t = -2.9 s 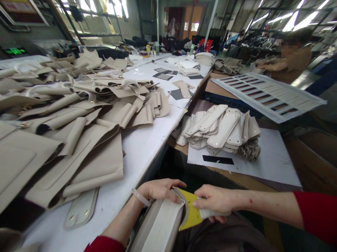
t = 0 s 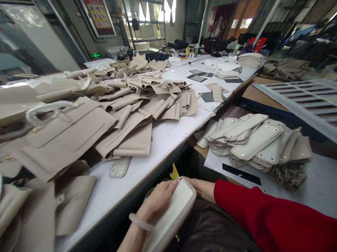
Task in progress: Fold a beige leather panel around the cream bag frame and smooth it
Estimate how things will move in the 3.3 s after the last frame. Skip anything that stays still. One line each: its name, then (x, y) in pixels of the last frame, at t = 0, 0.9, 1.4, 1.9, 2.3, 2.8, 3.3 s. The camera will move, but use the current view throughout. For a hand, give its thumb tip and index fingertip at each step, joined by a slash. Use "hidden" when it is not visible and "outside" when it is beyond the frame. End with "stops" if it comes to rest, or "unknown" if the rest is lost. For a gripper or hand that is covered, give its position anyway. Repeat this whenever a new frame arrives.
beige handbag with cream base: (171, 216) (167, 223) (170, 219) (173, 213) (175, 210) (177, 207) (177, 214)
yellow notched scraper: (174, 174) (191, 176) (199, 177) (188, 174) (188, 175) (189, 176) (192, 184)
left hand: (178, 182)/(180, 192) (180, 184)/(176, 200) (181, 182)/(180, 190) (179, 182)/(171, 168) (180, 181)/(180, 168) (182, 180)/(184, 173) (184, 183)/(185, 181)

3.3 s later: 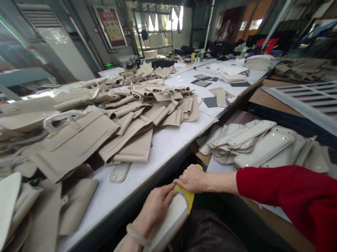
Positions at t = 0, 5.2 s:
yellow notched scraper: (188, 193) (118, 249)
right hand: (174, 181)/(184, 184) outside/(114, 244)

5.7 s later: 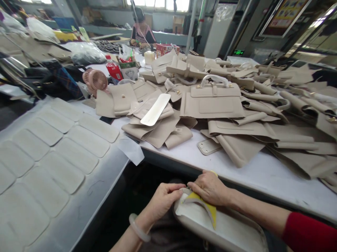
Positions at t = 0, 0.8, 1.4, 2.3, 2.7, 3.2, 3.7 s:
beige handbag with cream base: (221, 228) (232, 232) stops
yellow notched scraper: (204, 202) (189, 217) (208, 239) outside outside outside outside
left hand: (186, 192)/(188, 186) (192, 179)/(187, 180) (205, 179)/(198, 174) (199, 176)/(199, 168) (203, 178)/(202, 170) (206, 181)/(204, 173) (209, 181)/(207, 174)
right hand: (188, 183)/(200, 194) (165, 222)/(168, 213) (189, 228)/(188, 223) (204, 235)/(202, 224) (208, 238)/(204, 228) (210, 239)/(207, 231) (213, 246)/(211, 238)

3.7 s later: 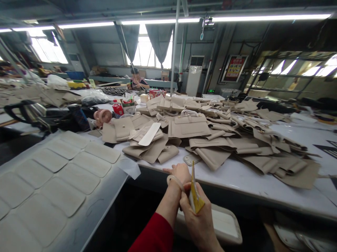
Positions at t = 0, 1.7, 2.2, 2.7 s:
yellow notched scraper: (196, 198) (172, 218) (174, 213) (174, 213)
left hand: (187, 175)/(187, 173) (178, 208)/(176, 205) unknown
right hand: (182, 194)/(182, 194) (168, 207)/(157, 220) (172, 202)/(158, 216) (172, 203)/(158, 216)

